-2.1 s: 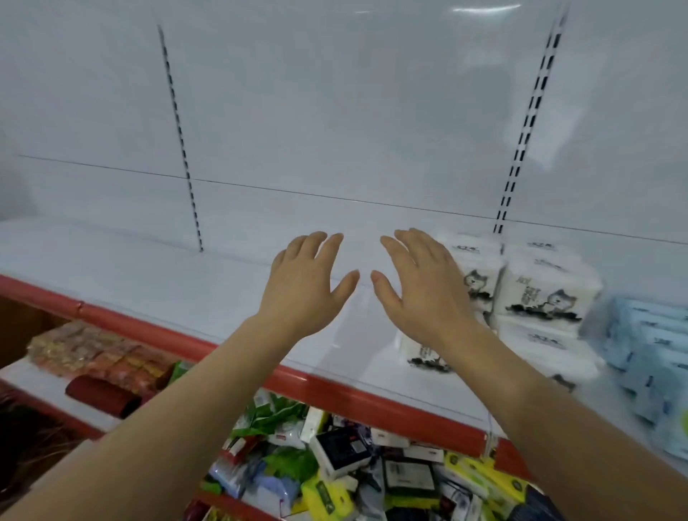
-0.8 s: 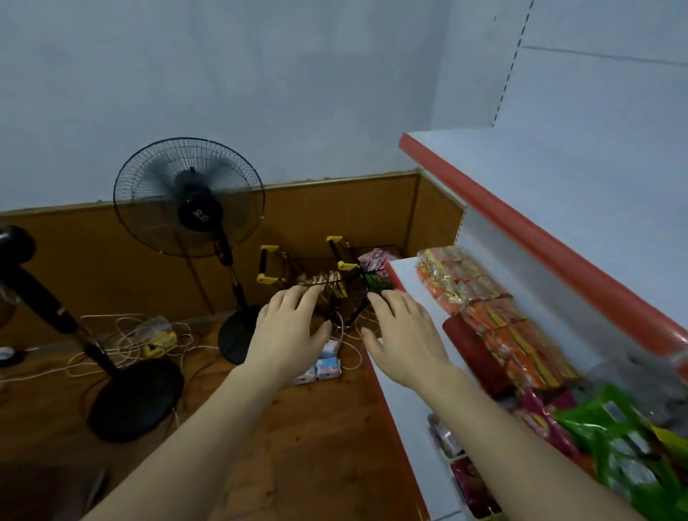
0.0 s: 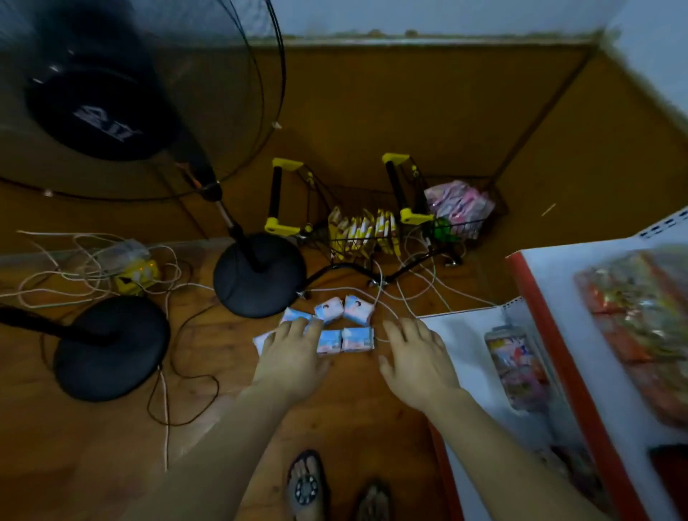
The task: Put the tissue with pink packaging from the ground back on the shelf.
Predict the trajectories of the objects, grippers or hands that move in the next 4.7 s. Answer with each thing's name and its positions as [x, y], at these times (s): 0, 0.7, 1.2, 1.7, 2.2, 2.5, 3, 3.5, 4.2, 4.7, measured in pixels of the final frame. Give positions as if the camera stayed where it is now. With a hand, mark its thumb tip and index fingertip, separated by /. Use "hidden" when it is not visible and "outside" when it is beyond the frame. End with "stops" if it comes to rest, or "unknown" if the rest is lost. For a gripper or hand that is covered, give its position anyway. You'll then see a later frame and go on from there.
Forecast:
pink and blue tissue pack: [326, 342] [326, 342] [328, 340] [337, 300] [399, 153] outside hidden hidden hidden hidden
pink and blue tissue pack: [358, 339] [358, 339] [355, 337] [375, 301] [493, 162] outside hidden hidden hidden hidden
left hand: [330, 348]/[320, 315] [331, 353]/[324, 327] [325, 347]/[330, 324] [339, 311]/[336, 275] [407, 166]/[401, 86] outside unknown
right hand: [381, 353]/[387, 318] [352, 351]/[356, 325] [356, 347]/[352, 323] [374, 317]/[375, 283] [486, 173]/[484, 115] outside unknown

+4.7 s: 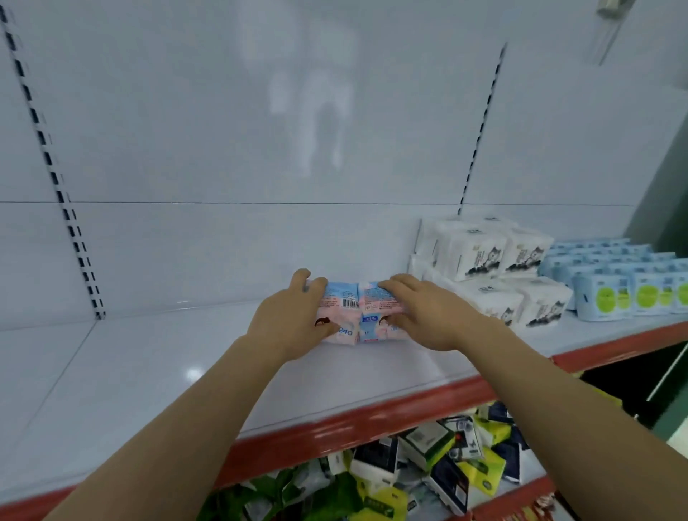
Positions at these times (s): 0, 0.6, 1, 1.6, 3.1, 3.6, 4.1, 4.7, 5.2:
pink and blue tissue pack: [332, 313] [330, 305] [327, 302] [322, 291] [310, 280] stops
pink and blue tissue pack: [386, 312] [388, 299] [388, 290] [377, 282] [361, 287] stops
left hand: [339, 320]/[322, 278] [333, 327]/[328, 285] [341, 305]/[334, 275] [328, 292]/[323, 260] outside unknown
right hand: [389, 313]/[381, 278] [386, 317]/[377, 277] [379, 283]/[370, 256] [370, 281]/[361, 261] outside unknown

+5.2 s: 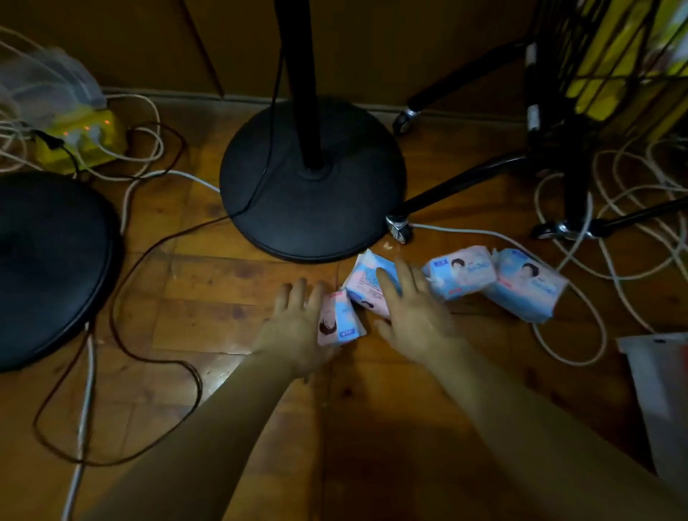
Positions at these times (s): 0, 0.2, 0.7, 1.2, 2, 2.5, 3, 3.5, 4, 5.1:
pink and blue tissue pack: [334, 319] [336, 320] [519, 250] hidden hidden hidden hidden hidden hidden hidden
pink and blue tissue pack: [373, 283] [370, 280] outside hidden hidden hidden hidden hidden hidden hidden
left hand: [343, 342]/[322, 278] [339, 340]/[326, 285] [538, 396]/outside unknown
right hand: [375, 315]/[381, 265] [375, 305]/[376, 256] outside unknown

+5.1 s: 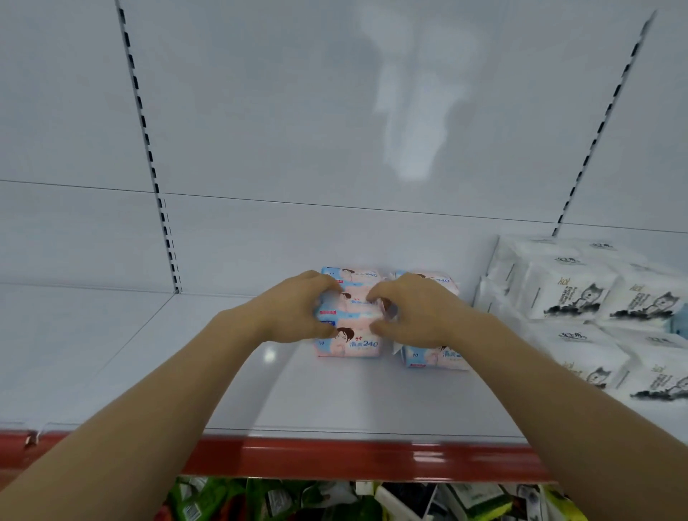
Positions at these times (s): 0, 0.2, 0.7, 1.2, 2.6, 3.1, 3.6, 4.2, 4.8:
pink and blue tissue pack: [350, 331] [351, 328] [347, 313] stops
pink and blue tissue pack: [433, 346] [433, 346] [438, 336] [448, 336] [438, 326] stops
left hand: [336, 330]/[340, 287] [342, 329]/[344, 290] [413, 335]/[410, 293] [435, 344]/[436, 293] [143, 369]/[106, 317] outside unknown
right hand: [371, 322]/[364, 292] [373, 323]/[369, 291] [447, 345]/[439, 303] [453, 301]/[440, 296] [168, 381]/[183, 314] outside outside outside outside

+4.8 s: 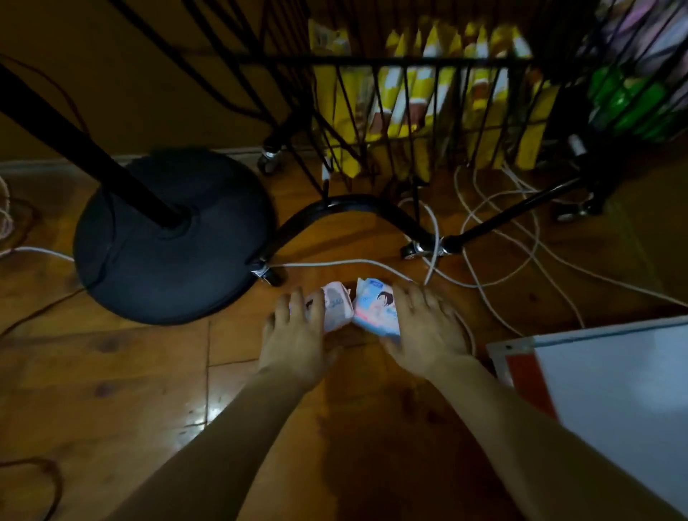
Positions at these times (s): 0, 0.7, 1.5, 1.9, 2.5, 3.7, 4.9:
pink and blue tissue pack: [331, 306] [362, 272] hidden hidden hidden hidden hidden
pink and blue tissue pack: [378, 307] [530, 264] hidden hidden hidden hidden hidden
left hand: [343, 341]/[318, 286] [384, 339]/[332, 169] unknown
right hand: [381, 336]/[396, 281] [584, 356]/[619, 139] unknown

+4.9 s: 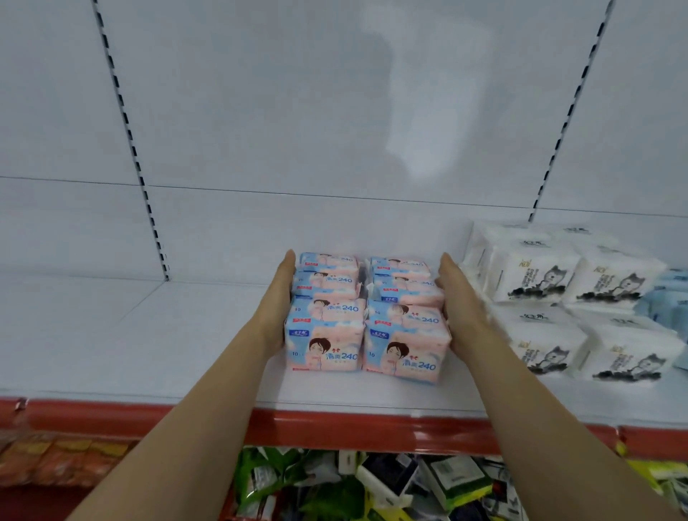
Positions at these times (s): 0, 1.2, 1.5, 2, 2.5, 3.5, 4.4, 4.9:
left hand: [300, 257]/[322, 277] [334, 355]/[341, 281] [335, 355]/[339, 282] [484, 242]/[453, 226] [507, 216]/[455, 247] [492, 252]/[497, 266] [618, 351]/[571, 259] outside
right hand: [439, 257]/[410, 276] [379, 372]/[363, 283] [372, 366]/[362, 279] [558, 227]/[549, 216] [657, 224]/[608, 239] [644, 256]/[643, 264] [626, 354]/[612, 258] outside

